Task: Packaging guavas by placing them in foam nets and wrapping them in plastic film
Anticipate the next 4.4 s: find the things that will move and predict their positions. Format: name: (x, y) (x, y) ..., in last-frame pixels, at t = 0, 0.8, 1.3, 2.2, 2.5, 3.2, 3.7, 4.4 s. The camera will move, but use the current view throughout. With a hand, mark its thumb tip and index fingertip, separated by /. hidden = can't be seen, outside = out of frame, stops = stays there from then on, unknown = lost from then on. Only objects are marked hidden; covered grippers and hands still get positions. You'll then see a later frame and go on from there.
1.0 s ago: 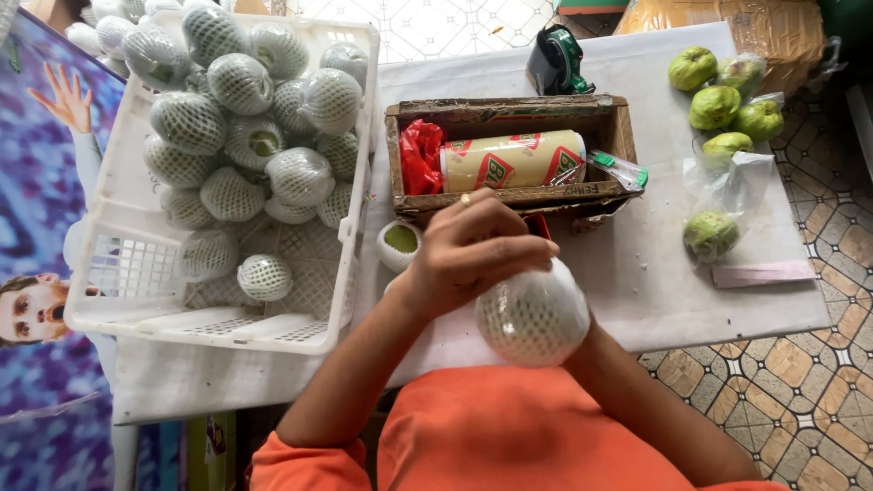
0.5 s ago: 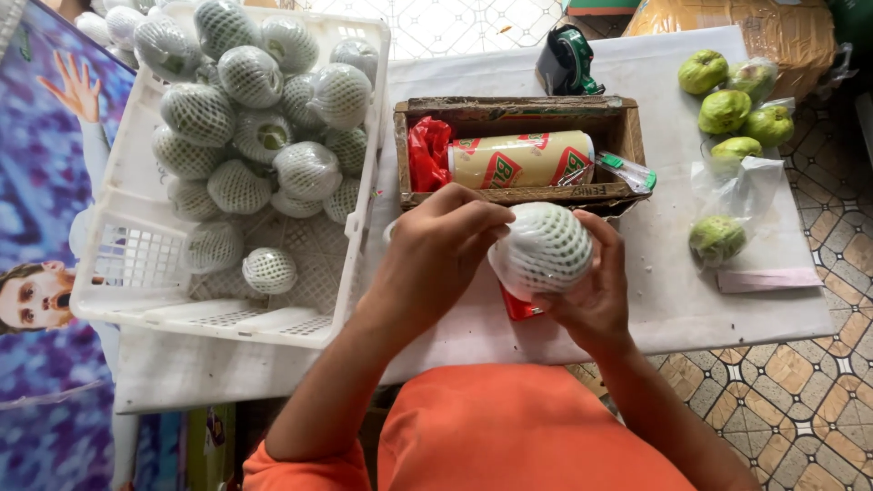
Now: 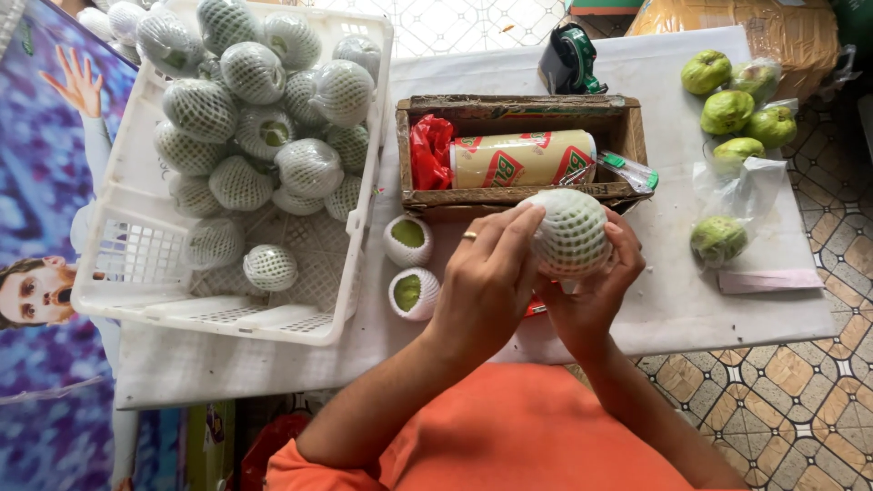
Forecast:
guava in white foam net and plastic film: (565, 235) (518, 204) (531, 215) (519, 205) (524, 201) (540, 207) (520, 210) (494, 208)
left hand: (529, 242)/(542, 209) (514, 222)/(481, 176) (544, 247)/(496, 195) (530, 225)/(484, 186) (526, 226)/(483, 180) (567, 236)/(503, 167) (550, 244)/(493, 171) (496, 217)/(469, 174)
right hand: (528, 257)/(608, 230) (557, 273)/(563, 277) (527, 281)/(525, 284) (530, 308)/(526, 321) (532, 304)/(530, 317) (569, 310)/(556, 288) (541, 245)/(536, 174) (508, 232)/(504, 165)

